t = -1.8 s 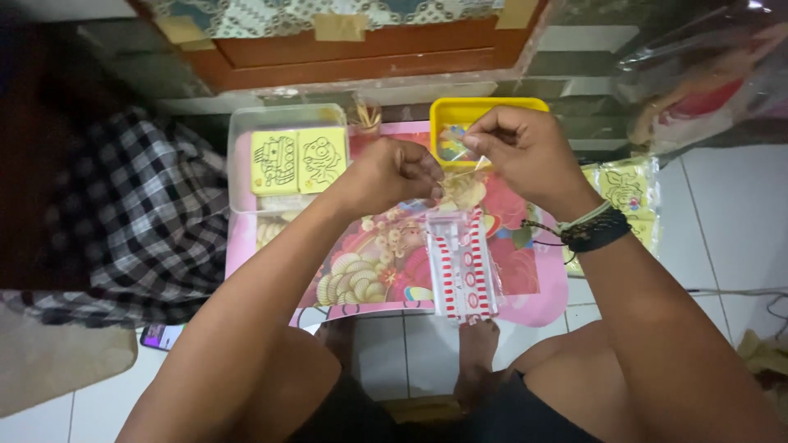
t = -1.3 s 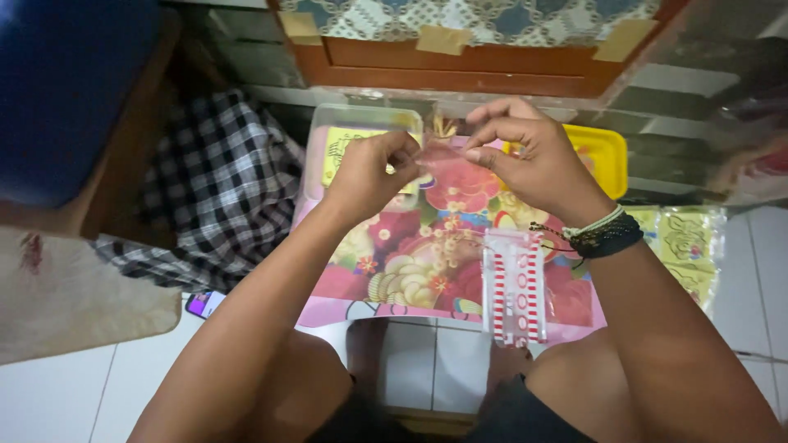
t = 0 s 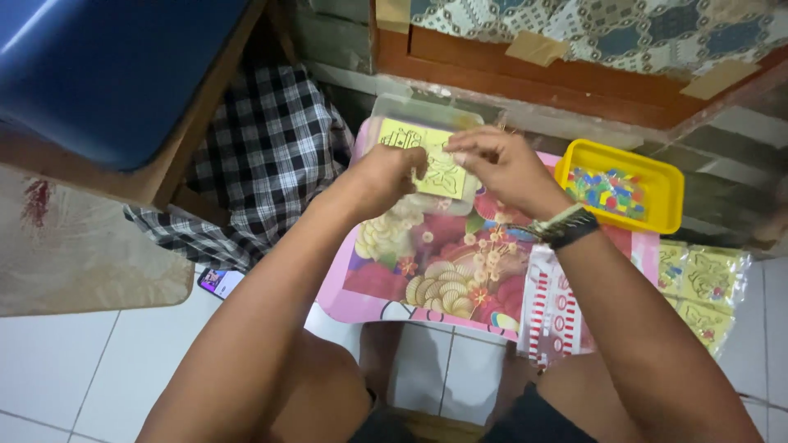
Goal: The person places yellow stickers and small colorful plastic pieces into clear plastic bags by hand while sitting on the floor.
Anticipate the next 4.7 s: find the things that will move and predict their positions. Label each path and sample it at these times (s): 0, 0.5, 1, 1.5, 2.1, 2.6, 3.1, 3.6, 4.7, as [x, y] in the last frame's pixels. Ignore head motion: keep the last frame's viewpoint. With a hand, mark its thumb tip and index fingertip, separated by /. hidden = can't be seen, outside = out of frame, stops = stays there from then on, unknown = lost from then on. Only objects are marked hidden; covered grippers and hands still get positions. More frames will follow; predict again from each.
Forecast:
yellow fish sticker: [442, 169] [440, 159] [493, 134] [608, 120] [619, 189] [603, 203] [586, 214] [566, 222] [581, 128]
clear plastic bag: [431, 175] [401, 169] [409, 173] [477, 206] [550, 228] [543, 233] [558, 231] [575, 217] [603, 131]
left hand: [410, 191]/[419, 181] [375, 180]/[381, 166] [388, 178]/[391, 163] [477, 184]/[484, 168] [544, 207]/[586, 140] [542, 205]/[564, 175] [567, 209]/[589, 169] [576, 213]/[588, 187] [568, 142]/[561, 117]
right hand: [455, 168]/[447, 165] [443, 191]/[447, 183] [505, 141]/[510, 138] [665, 134]/[681, 127] [673, 191]/[677, 187] [649, 204]/[654, 203] [626, 209]/[636, 202] [616, 204]/[613, 203] [603, 187]/[602, 186]

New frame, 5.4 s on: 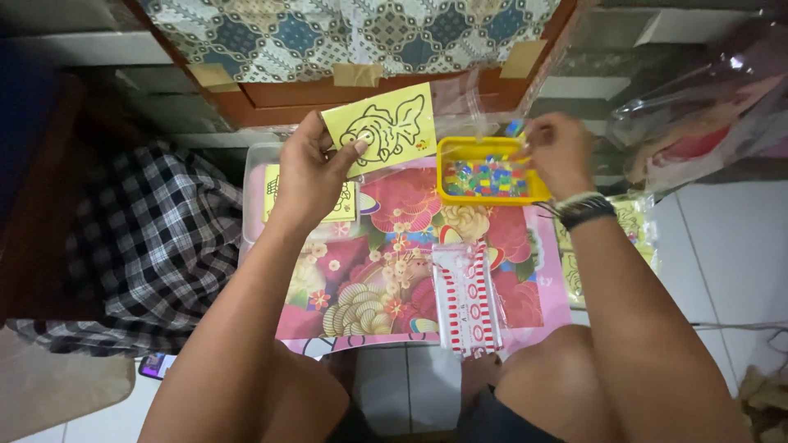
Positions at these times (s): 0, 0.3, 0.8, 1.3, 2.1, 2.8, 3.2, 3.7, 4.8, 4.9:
yellow fish sticker: [380, 128] [398, 132] [427, 148] [448, 151] [424, 158] [248, 148] [229, 162] [240, 159] [246, 154] [249, 153]
clear plastic bag: [400, 123] [420, 127] [445, 147] [461, 147] [437, 155] [267, 139] [246, 154] [258, 152] [265, 147] [267, 147]
small packet of colorful pieces: [513, 128] [525, 107] [511, 145] [464, 157] [428, 180] [259, 177] [239, 190] [248, 188] [255, 183] [259, 183]
left hand: [366, 141]/[353, 123] [381, 143]/[367, 123] [413, 158]/[400, 139] [434, 164]/[425, 147] [418, 165]/[408, 152] [240, 162]/[231, 153] [220, 177]/[211, 164] [230, 171]/[225, 155] [238, 168]/[234, 152] [240, 167]/[235, 151]
right hand: [530, 139]/[524, 135] [544, 113]/[542, 97] [510, 152]/[501, 144] [485, 145]/[489, 134] [455, 168]/[448, 174] [406, 159]/[393, 154] [374, 165]/[376, 167] [372, 172]/[381, 174] [391, 141]/[392, 134] [404, 135]/[401, 131]

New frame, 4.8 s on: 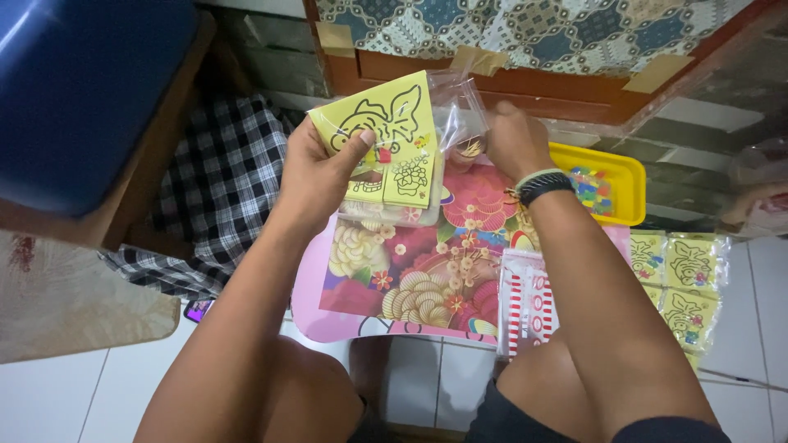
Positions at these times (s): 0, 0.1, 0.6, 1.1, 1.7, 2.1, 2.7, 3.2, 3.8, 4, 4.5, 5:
yellow fish sticker: [374, 123] [378, 123] [456, 145] [525, 159] [549, 179] [553, 183] [541, 167] [532, 162] [528, 152] [519, 146] [528, 141] [578, 177]
clear plastic bag: [395, 119] [398, 119] [483, 144] [551, 158] [569, 180] [568, 184] [559, 166] [553, 161] [547, 150] [540, 145] [555, 137] [586, 164]
small packet of colorful pieces: [376, 154] [380, 154] [453, 174] [514, 187] [539, 204] [541, 207] [536, 195] [523, 190] [513, 180] [501, 178] [513, 175] [530, 215]
thin wooden stick: [488, 126] [489, 128] [595, 151] [656, 180] [625, 200] [597, 205] hidden hidden hidden hidden hidden hidden
left hand: [367, 136]/[359, 119] [370, 135]/[361, 117] [444, 153]/[439, 134] [515, 164]/[505, 147] [534, 183]/[530, 167] [522, 183]/[518, 169] [538, 180]/[520, 164] [535, 176]/[514, 158] [534, 162]/[506, 141] [518, 154]/[493, 136] [527, 155]/[502, 139] [534, 176]/[497, 109]
right hand: [489, 134]/[490, 127] [508, 130]/[505, 125] [614, 160]/[616, 157] [693, 189]/[690, 186] [645, 209]/[652, 199] [614, 208]/[621, 199] [621, 185]/[590, 175] [566, 205]/[566, 177] [575, 198]/[593, 163] [594, 191]/[599, 176] [634, 163]/[633, 149] [644, 160]/[633, 170]

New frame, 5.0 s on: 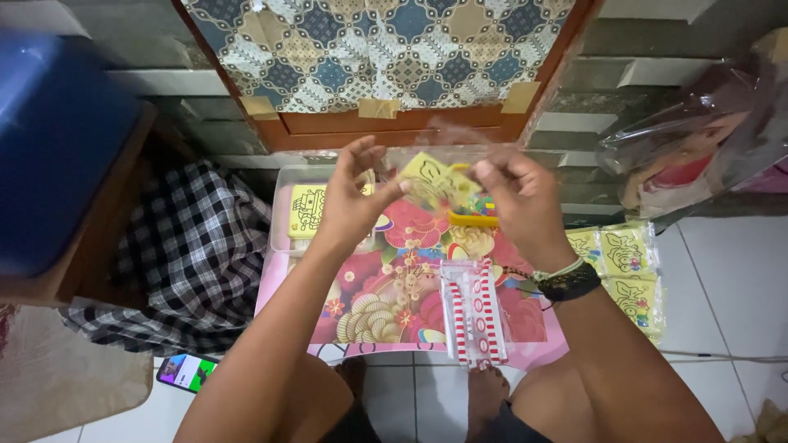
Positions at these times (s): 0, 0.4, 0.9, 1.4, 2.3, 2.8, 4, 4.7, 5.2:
yellow fish sticker: [437, 182] [421, 223] [423, 210] [419, 213] [425, 208] [425, 210] [603, 268] [572, 372] [567, 347]
clear plastic bag: [440, 171] [424, 210] [425, 197] [421, 197] [429, 189] [428, 210] [603, 267] [572, 372] [567, 347]
small packet of colorful pieces: [414, 220] [431, 243] [438, 225] [435, 231] [439, 230] hidden [619, 289] hidden hidden
left hand: [412, 188]/[376, 140] [427, 189]/[419, 182] [410, 176]/[412, 170] [407, 171]/[406, 159] [412, 189]/[420, 166] [412, 206]/[420, 193] [439, 197]/[441, 192] [320, 188]/[317, 202] [297, 200]/[302, 202]
right hand: [480, 162]/[476, 170] [457, 181]/[454, 184] [458, 179]/[453, 176] [456, 175]/[451, 178] [451, 196]/[457, 168] [461, 209]/[459, 197] [632, 265]/[632, 263] [590, 370]/[585, 365] [556, 359]/[574, 348]

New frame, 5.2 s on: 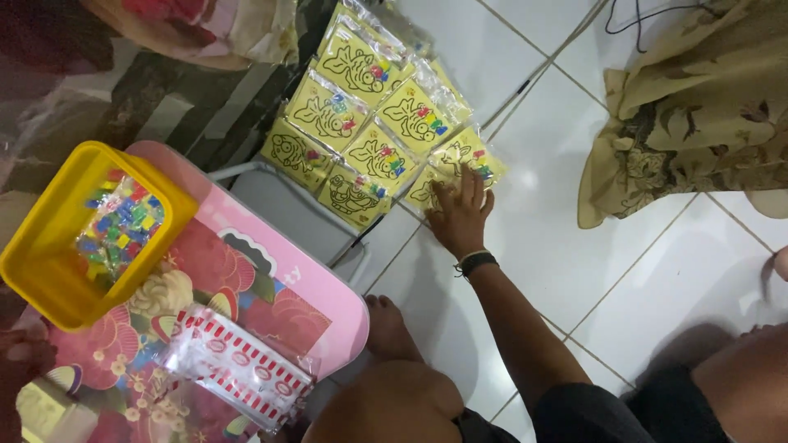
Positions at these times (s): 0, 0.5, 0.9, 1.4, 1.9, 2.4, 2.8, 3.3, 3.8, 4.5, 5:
yellow fish sticker: [431, 190] [410, 215] hidden hidden hidden hidden hidden hidden hidden hidden hidden
clear plastic bag: [431, 190] [410, 215] hidden hidden hidden hidden hidden hidden hidden hidden hidden
clear plastic bag: hidden hidden hidden [274, 310] [246, 323] outside outside outside outside outside outside
left hand: [29, 345]/[46, 335] [69, 348]/[60, 329] [85, 393]/[80, 366] outside/[76, 429] outside outside/[14, 414] outside outside outside outside outside
right hand: [429, 211]/[435, 186] [396, 183]/[383, 177] [157, 259]/[147, 256] [221, 279]/[208, 273] [199, 281]/[200, 281] outside outside outside outside outside [47, 365]/[47, 361]

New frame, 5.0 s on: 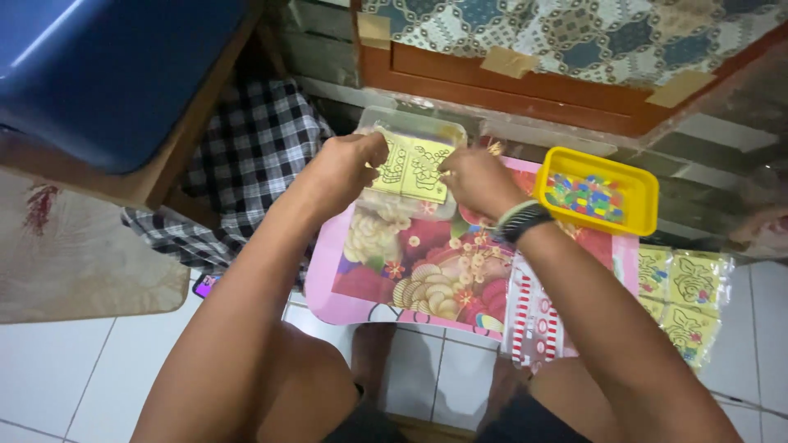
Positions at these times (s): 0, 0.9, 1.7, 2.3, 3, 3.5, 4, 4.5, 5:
yellow grape sticker: [427, 170] [456, 145] [606, 149] [580, 202] [571, 201] [525, 222] [543, 211] [568, 152] [522, 143]
clear plastic bag: [394, 187] [373, 180] [496, 215] [529, 239] [529, 229] [540, 213] [545, 214] [600, 156] [553, 144]
left hand: [377, 175]/[379, 163] [361, 166]/[362, 150] [484, 192]/[493, 173] [517, 217]/[552, 147] [537, 218]/[553, 167] [540, 205]/[557, 156] [514, 236]/[523, 180] [530, 157]/[526, 136] [499, 142]/[499, 129]
right hand: [445, 177]/[442, 174] [457, 166]/[457, 167] [632, 162]/[652, 140] [608, 202]/[607, 180] [601, 184]/[618, 174] [568, 205]/[565, 201] [579, 196]/[572, 187] [632, 162]/[633, 187] [572, 207]/[577, 184]

